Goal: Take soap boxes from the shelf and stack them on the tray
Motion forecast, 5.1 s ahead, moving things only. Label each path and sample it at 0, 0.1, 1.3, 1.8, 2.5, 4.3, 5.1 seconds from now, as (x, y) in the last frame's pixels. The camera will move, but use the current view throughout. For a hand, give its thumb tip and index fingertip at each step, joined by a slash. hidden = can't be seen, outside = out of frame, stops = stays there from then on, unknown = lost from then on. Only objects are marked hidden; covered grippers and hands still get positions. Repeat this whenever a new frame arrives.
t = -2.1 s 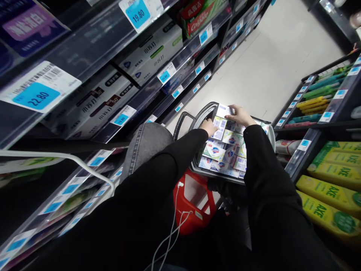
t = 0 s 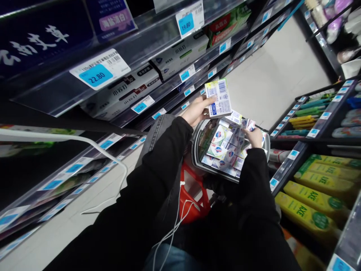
yellow and white soap box: (218, 98) (220, 98) (236, 158) (233, 154) stops
pink and white soap box: (249, 126) (245, 132) (237, 138) stops
left hand: (216, 96)/(216, 94) (217, 96)/(218, 95) (221, 142)/(216, 132) (216, 146)/(214, 131) (215, 145)/(215, 133) (219, 138)/(224, 125) (218, 152)/(207, 134)
right hand: (242, 131)/(249, 131) (242, 139)/(248, 132) (237, 158)/(239, 154) (235, 155)/(238, 150) (224, 161)/(231, 146) (234, 137)/(236, 129) (243, 169)/(248, 160)

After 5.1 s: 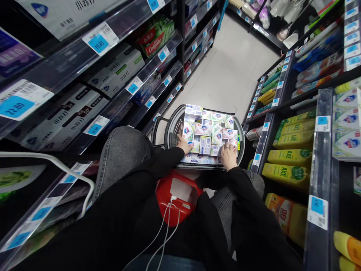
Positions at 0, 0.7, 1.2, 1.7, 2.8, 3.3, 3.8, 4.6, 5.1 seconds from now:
pink and white soap box: (357, 179) (357, 179) (357, 179) (357, 179) outside (270, 160) (200, 147) stops
right hand: (221, 155)/(223, 145) (221, 155)/(224, 147) (204, 139)/(209, 128) (198, 135)/(198, 124) outside unknown

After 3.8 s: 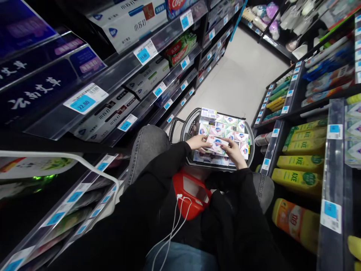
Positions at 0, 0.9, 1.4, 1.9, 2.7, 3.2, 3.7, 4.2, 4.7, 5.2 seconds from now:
pink and white soap box: hidden hidden hidden hidden outside (355, 174) (311, 153) (205, 136) (203, 141) (205, 143)
right hand: (222, 144)/(221, 139) (220, 155)/(220, 143) (220, 155)/(219, 143) (221, 155)/(221, 143) (228, 154)/(234, 140) unknown

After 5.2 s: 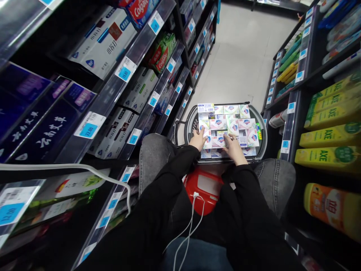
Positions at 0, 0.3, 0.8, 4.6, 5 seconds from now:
pink and white soap box: (218, 123) (218, 123) (218, 123) (206, 123) (206, 122)
right hand: (225, 148)/(223, 135) (225, 148)/(223, 135) (224, 148)/(223, 135) (209, 118)/(209, 115) (229, 138)/(230, 126)

